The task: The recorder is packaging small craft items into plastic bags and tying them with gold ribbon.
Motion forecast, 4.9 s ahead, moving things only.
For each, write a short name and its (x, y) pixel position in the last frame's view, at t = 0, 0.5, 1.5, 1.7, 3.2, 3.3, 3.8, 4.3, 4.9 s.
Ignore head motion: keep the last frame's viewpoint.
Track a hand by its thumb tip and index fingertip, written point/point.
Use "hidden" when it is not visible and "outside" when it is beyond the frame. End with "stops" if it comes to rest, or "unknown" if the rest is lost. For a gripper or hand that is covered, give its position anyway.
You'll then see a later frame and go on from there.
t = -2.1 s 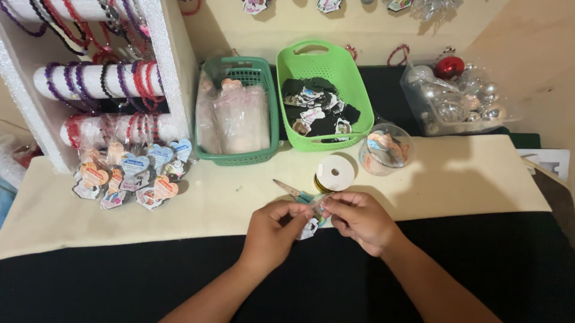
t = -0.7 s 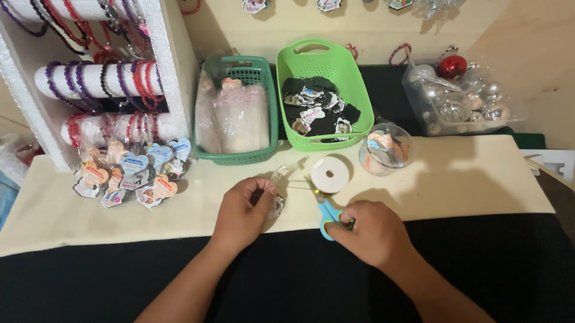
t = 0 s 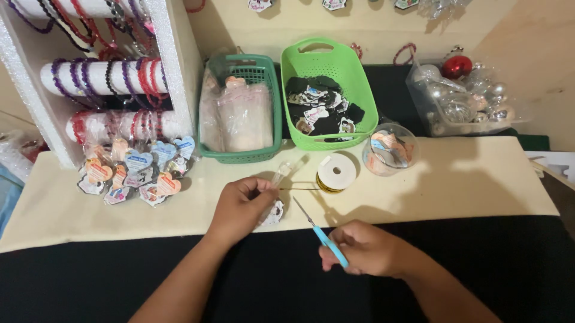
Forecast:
clear bag with white and pink picture charm: (274, 208) (272, 213) (272, 213) (274, 213) (299, 227) (299, 223) (303, 231) (299, 241) (306, 248)
blue-handled scissors: (319, 233) (311, 224) (309, 221) (311, 219) (311, 206) stops
short piece of gold ribbon: hidden hidden hidden (288, 191) (308, 208) (307, 205) hidden hidden hidden
left hand: (275, 191)/(276, 194) (276, 194)/(276, 198) (277, 195)/(275, 198) (276, 195)/(276, 198) (297, 214)/(300, 215) (295, 213)/(299, 210) (302, 223)/(306, 215) (299, 228)/(295, 214) (307, 240)/(300, 235)
right hand: (326, 257)/(333, 262) (309, 239)/(316, 267) (306, 234)/(315, 261) (307, 236)/(318, 257) (333, 220)/(322, 205) (331, 209)/(327, 199) (319, 221)/(313, 216) (314, 228)/(310, 227) (313, 238)/(311, 239)

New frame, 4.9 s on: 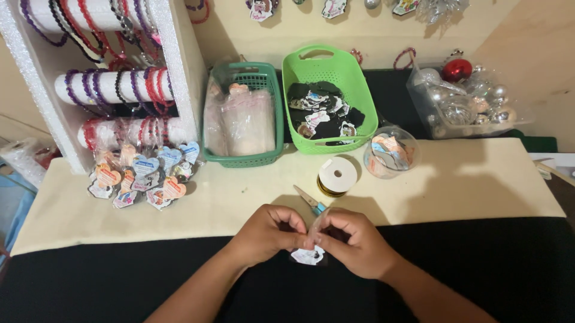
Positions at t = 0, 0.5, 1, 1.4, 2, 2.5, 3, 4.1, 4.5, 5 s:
clear bag with white and pink picture charm: (309, 251) (317, 239) (311, 239) (318, 238) (313, 240) (310, 239) (304, 244) (300, 236) stops
left hand: (310, 244)/(303, 239) (311, 227)/(308, 223) (309, 222)/(309, 225) (313, 226)/(312, 228) (312, 231)/(320, 218) (310, 230)/(314, 223) (309, 229)/(304, 203) (302, 217)/(292, 196) (302, 216)/(293, 196) (302, 212)/(291, 195)
right hand: (315, 242)/(313, 242) (322, 225)/(324, 224) (319, 227)/(317, 224) (322, 223)/(321, 219) (324, 225)/(323, 220) (322, 224)/(320, 221) (318, 227)/(318, 225) (357, 190)/(361, 188) (392, 162)/(398, 158) (382, 177)/(382, 171)

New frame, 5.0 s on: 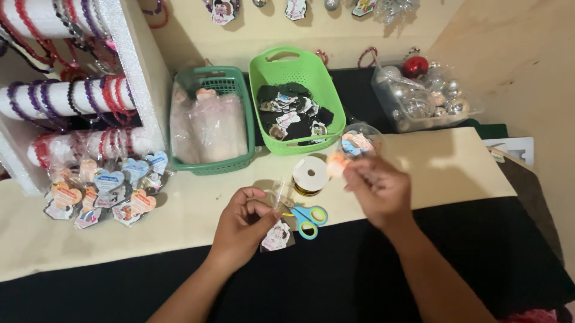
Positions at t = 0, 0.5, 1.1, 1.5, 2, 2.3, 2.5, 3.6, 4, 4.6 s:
clear bag with white and pink picture charm: (277, 233) (278, 229) (282, 233) (282, 233) (284, 236) (286, 238) (286, 238) (290, 233) (296, 240) (310, 278)
orange heart-shaped tag: (337, 165) (300, 211) (299, 214) (298, 214) (296, 216) (296, 217) (296, 216) (302, 213) (306, 217) hidden
left hand: (277, 213)/(265, 197) (273, 211)/(265, 198) (276, 215)/(270, 200) (277, 215)/(271, 202) (281, 221)/(274, 201) (281, 221)/(275, 201) (282, 221)/(276, 202) (281, 221)/(277, 195) (283, 229)/(280, 203) (302, 290)/(289, 203)
right hand: (352, 172)/(351, 166) (307, 211)/(300, 206) (300, 218)/(296, 209) (299, 219)/(295, 210) (298, 220)/(292, 211) (298, 221)/(293, 213) (296, 222)/(293, 213) (296, 222)/(293, 216) (297, 229)/(301, 229) (310, 291)/(285, 260)

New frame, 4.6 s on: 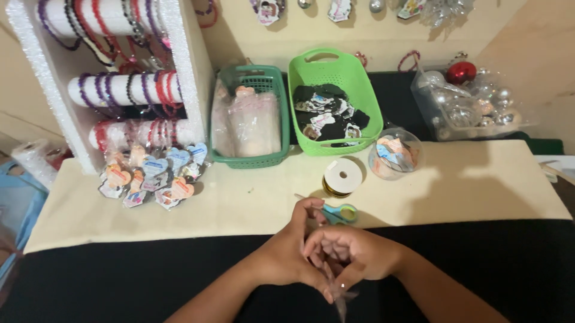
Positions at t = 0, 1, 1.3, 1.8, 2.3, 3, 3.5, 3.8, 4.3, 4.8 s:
clear bag with white and pink picture charm: (332, 280) (151, 192) (147, 187) (130, 194) (113, 200) stops
orange heart-shaped tag: hidden (139, 179) (128, 172) (124, 186) stops
left hand: (327, 290)/(320, 202) (112, 195)/(113, 191) (107, 187)/(105, 183) (128, 188)/(103, 161) (266, 198)/(268, 187) (291, 217)/(292, 209) (292, 210)/(285, 208) (260, 135)/(252, 121) (248, 118)/(243, 117) (247, 112)/(238, 111)
right hand: (335, 291)/(312, 258) (133, 187)/(135, 174) (118, 178)/(118, 167) (190, 187)/(195, 175) (284, 197)/(288, 187) (328, 204)/(332, 191) (338, 199)/(341, 195) (338, 200)/(344, 196) (341, 197)/(345, 191) (343, 198)/(347, 191)

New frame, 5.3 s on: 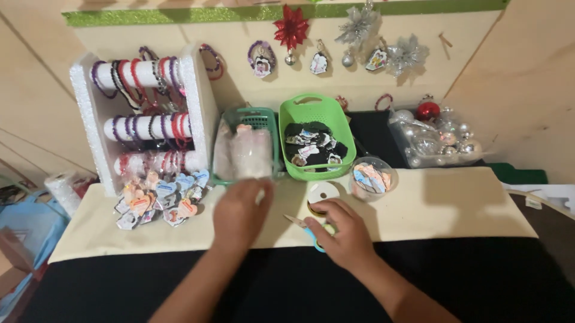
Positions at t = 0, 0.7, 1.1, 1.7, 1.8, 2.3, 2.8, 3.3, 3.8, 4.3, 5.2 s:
small clear plastic bag: (262, 187) (291, 243) (290, 252) (285, 240) (284, 242) (284, 241) (286, 240) (287, 239) (286, 242) (289, 250) (292, 254)
black-edged white and green picture charm: hidden hidden hidden hidden hidden hidden (317, 145) (315, 216) (314, 237) (325, 227) (307, 230)
left hand: (268, 188)/(265, 189) (291, 237)/(286, 221) (291, 241)/(295, 240) (282, 233)/(286, 230) (282, 233)/(286, 231) (283, 234)/(287, 231) (284, 233)/(288, 232) (282, 229)/(286, 229) (284, 231)/(288, 229) (288, 238)/(293, 238) (295, 244)/(298, 241)
right hand: (309, 221)/(313, 207) (311, 225)/(309, 208) (302, 223)/(301, 205) (307, 171)/(328, 162) (310, 172)/(319, 160) (314, 174)/(315, 167) (313, 151)/(314, 145) (327, 213)/(318, 210) (312, 241)/(313, 211) (330, 225)/(325, 218) (313, 230)/(311, 222)

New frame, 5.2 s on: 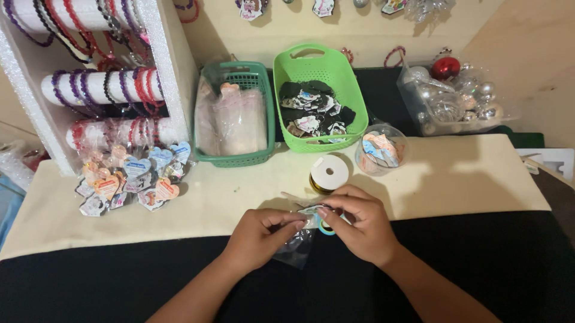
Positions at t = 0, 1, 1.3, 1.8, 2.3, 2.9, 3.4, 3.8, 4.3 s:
small clear plastic bag: (297, 240) (297, 242) (297, 242) (298, 240) (299, 237) (305, 212) (312, 219) (308, 210) (310, 213)
black-edged white and green picture charm: (315, 214) (313, 219) (314, 219) (310, 222) (304, 225) (310, 210) (313, 219) stops
left hand: (300, 228)/(302, 223) (303, 230)/(305, 226) (304, 231)/(305, 226) (306, 231)/(310, 214) (302, 223)/(305, 207) (302, 225)/(300, 206) (302, 228)/(304, 217) (297, 219)/(296, 203) (298, 222)/(292, 193)
right hand: (322, 213)/(320, 203) (324, 217)/(319, 203) (324, 216)/(319, 207) (319, 217)/(312, 209) (316, 222)/(303, 208) (322, 212)/(324, 208) (324, 220)/(323, 210) (329, 216)/(323, 204) (331, 220)/(325, 209)

